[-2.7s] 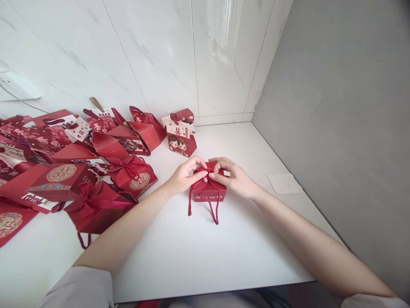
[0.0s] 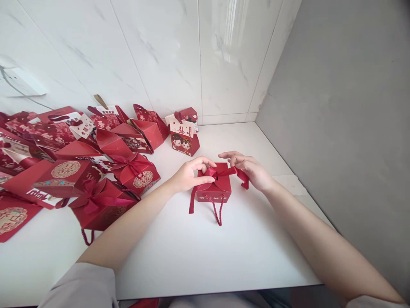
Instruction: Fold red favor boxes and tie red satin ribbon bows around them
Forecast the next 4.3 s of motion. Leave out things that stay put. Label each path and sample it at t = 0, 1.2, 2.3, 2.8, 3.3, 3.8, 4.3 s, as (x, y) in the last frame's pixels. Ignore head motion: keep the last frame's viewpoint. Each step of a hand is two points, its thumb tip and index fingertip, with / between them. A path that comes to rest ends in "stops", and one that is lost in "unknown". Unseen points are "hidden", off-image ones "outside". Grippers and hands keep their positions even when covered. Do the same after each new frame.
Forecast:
left hand: (215, 180)/(215, 168) (207, 178)/(192, 184) (198, 178)/(193, 182) (203, 171)/(207, 172) (213, 171)/(214, 175) (213, 169)/(216, 170) (213, 176)/(218, 177)
right hand: (233, 163)/(233, 174) (223, 167)/(227, 178) (224, 169)/(235, 181) (224, 169)/(233, 180) (226, 173)/(219, 175) (221, 177)/(218, 182) (220, 174)/(212, 177)

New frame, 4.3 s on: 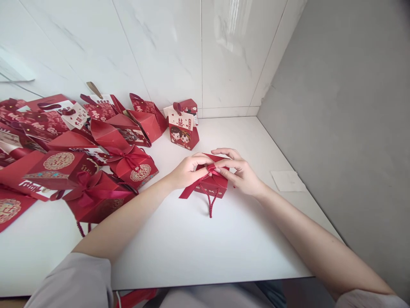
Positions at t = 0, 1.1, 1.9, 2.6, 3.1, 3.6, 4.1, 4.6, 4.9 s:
left hand: (212, 171)/(217, 171) (214, 168)/(214, 167) (211, 162)/(207, 165) (213, 174)/(216, 167) (207, 170)/(214, 172) (210, 169)/(210, 165) (211, 170)/(202, 169) (213, 171)/(207, 168) (212, 170)/(209, 170)

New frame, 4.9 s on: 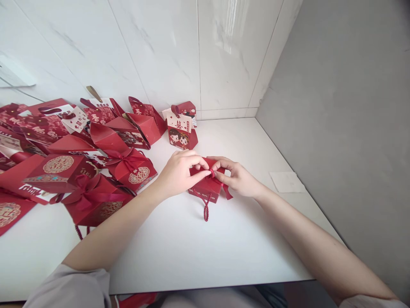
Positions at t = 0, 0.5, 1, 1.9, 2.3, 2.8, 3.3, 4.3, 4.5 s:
red favor box with cord handles: (208, 183) (209, 182) (207, 182) (210, 186) (210, 187) (210, 188) (210, 188) (231, 205) (232, 205)
red satin ribbon: (212, 174) (213, 174) (211, 173) (211, 179) (213, 185) (212, 179) (210, 181) (230, 197) (231, 197)
left hand: (210, 172)/(206, 172) (207, 175)/(200, 178) (199, 174)/(193, 171) (206, 183)/(205, 173) (207, 190)/(209, 183) (202, 181)/(198, 183) (203, 179)/(202, 180) (227, 202)/(228, 187) (228, 201)/(220, 196)
right hand: (214, 174)/(212, 176) (221, 172)/(220, 172) (223, 165)/(219, 167) (218, 181)/(217, 182) (225, 185)/(221, 185) (229, 188)/(227, 191) (224, 173)/(226, 181) (226, 171)/(227, 173) (223, 169)/(220, 174)

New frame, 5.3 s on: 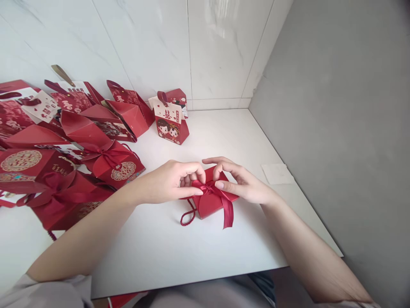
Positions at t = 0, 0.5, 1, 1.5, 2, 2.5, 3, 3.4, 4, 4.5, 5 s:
red favor box with cord handles: (213, 194) (212, 196) (209, 199) (210, 200) (208, 195) (208, 195) (208, 191) (205, 191) (207, 187) stops
left hand: (203, 192)/(202, 187) (204, 194)/(201, 195) (202, 193)/(189, 199) (201, 199)/(193, 205) (200, 186)/(188, 195) (196, 188)/(178, 191) (200, 183)/(189, 196) (200, 181)/(186, 191) (197, 178)/(185, 186) (190, 171)/(182, 183) (191, 173)/(181, 181)
right hand: (215, 185)/(219, 186) (217, 186)/(221, 190) (216, 193)/(219, 198) (218, 188)/(224, 198) (217, 186)/(227, 193) (219, 186)/(228, 193) (219, 184)/(218, 188) (220, 177)/(225, 190) (223, 178)/(228, 187) (223, 176)/(227, 187) (225, 177)/(230, 188)

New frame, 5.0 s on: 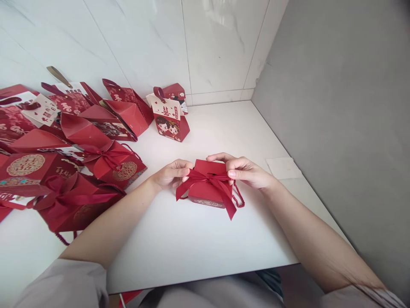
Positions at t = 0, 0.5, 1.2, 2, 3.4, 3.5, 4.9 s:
red favor box with cord handles: (209, 184) (198, 178) (197, 174) (200, 174) (202, 174) (202, 174) (204, 186)
red satin ribbon: (209, 178) (195, 169) (202, 166) (202, 169) (203, 165) (203, 165) (203, 180)
left hand: (191, 171)/(182, 180) (183, 153)/(175, 169) (195, 167)/(194, 164) (198, 166)/(196, 165) (193, 162)/(187, 169) (194, 163)/(190, 172) (183, 182)/(177, 196)
right hand: (227, 174)/(233, 185) (226, 160)/(226, 163) (219, 174)/(218, 169) (219, 190)/(210, 195) (238, 150)/(229, 158) (235, 148)/(222, 149) (218, 171)/(222, 185)

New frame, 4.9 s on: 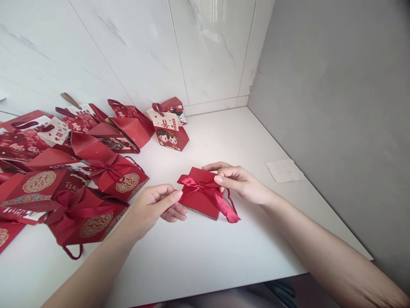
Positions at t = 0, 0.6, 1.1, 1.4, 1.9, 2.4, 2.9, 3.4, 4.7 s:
red favor box with cord handles: (202, 193) (207, 194) (210, 194) (210, 194) (209, 194) (211, 193) (210, 191) (209, 188) (210, 183)
red satin ribbon: (201, 187) (207, 189) (206, 189) (207, 188) (206, 188) (209, 186) (209, 183) (208, 181) (210, 177)
left hand: (182, 191)/(177, 205) (185, 197)/(178, 208) (173, 207)/(171, 206) (195, 189)/(196, 180) (198, 182)/(184, 194) (200, 178)/(189, 191) (199, 179)/(180, 193) (197, 176)/(176, 189) (203, 176)/(203, 177)
right hand: (215, 178)/(220, 192) (215, 177)/(227, 191) (224, 161)/(221, 176) (218, 176)/(224, 187) (217, 178)/(225, 193) (218, 178)/(229, 193) (220, 176)/(233, 190) (221, 171)/(233, 186) (226, 188)/(245, 189)

